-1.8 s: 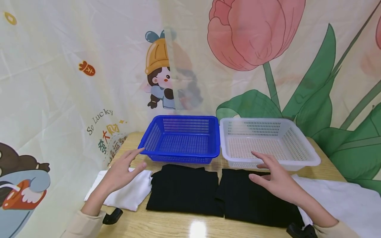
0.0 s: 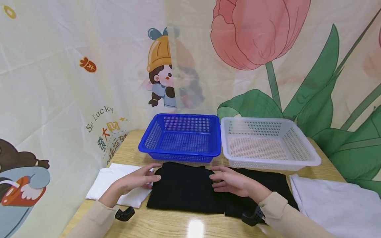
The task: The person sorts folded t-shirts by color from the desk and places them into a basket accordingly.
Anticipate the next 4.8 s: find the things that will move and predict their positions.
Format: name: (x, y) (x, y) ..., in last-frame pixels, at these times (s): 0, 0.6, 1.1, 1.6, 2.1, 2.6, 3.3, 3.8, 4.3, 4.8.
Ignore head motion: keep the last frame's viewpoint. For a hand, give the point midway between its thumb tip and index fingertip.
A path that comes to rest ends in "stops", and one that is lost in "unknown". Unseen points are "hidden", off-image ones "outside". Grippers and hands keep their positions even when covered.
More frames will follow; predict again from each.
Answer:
folded black t-shirt: (185, 188) (183, 187) (182, 191) (176, 176) (177, 138) (179, 132) (180, 136) (182, 138) (181, 140) (184, 140)
left hand: (159, 172) (161, 174) (165, 180) (155, 162) (157, 128) (162, 124) (167, 131) (167, 134) (165, 133) (168, 130)
right hand: (209, 174) (204, 176) (196, 184) (195, 169) (193, 131) (192, 126) (194, 133) (193, 136) (194, 138) (223, 135)

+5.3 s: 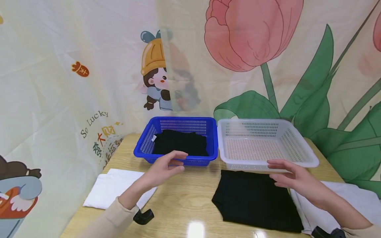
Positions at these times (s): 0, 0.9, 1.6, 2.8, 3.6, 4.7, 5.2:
folded black t-shirt: (256, 200) (256, 200) (246, 201) (197, 189) (180, 137) (177, 141) (177, 142)
left hand: (184, 163) (220, 184) (220, 188) (176, 176) (162, 129) (163, 136) (163, 139)
right hand: (270, 169) (284, 187) (261, 192) (212, 179) (192, 131) (186, 137) (188, 140)

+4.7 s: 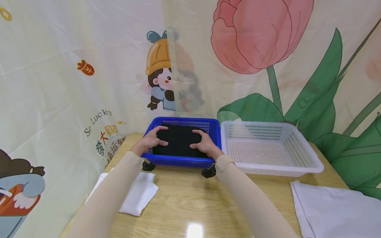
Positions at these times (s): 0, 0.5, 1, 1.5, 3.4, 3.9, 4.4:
large folded white t-shirt: (339, 212) (339, 212) (339, 212) (339, 212) hidden (329, 215) (315, 214)
left hand: (166, 136) (166, 140) (166, 139) (167, 135) (273, 198) (287, 203) (289, 207)
right hand: (189, 138) (191, 141) (191, 142) (205, 132) unknown

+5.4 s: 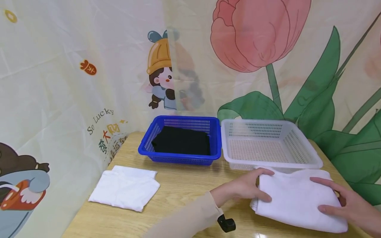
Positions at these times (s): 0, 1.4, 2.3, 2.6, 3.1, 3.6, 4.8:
large folded white t-shirt: (297, 200) (268, 140) (265, 147) (264, 148) (263, 150) stops
left hand: (272, 188) (247, 135) (245, 143) (243, 146) (244, 145) (246, 137) (146, 164)
right hand: (314, 190) (282, 136) (275, 144) (274, 146) (276, 148) (280, 142) (221, 181)

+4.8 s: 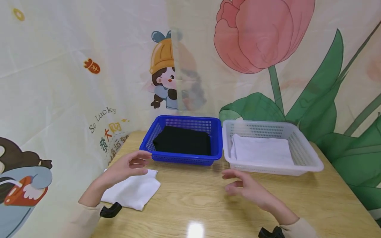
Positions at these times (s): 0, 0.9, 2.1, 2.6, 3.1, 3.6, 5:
small folded white t-shirt: (127, 188) (127, 187) (157, 186) (179, 187) (209, 189) (244, 170) (266, 146)
left hand: (147, 163) (110, 176) (142, 178) (164, 185) (192, 188) (222, 166) (251, 144)
right hand: (222, 181) (168, 188) (172, 181) (193, 182) (224, 184) (263, 162) (280, 143)

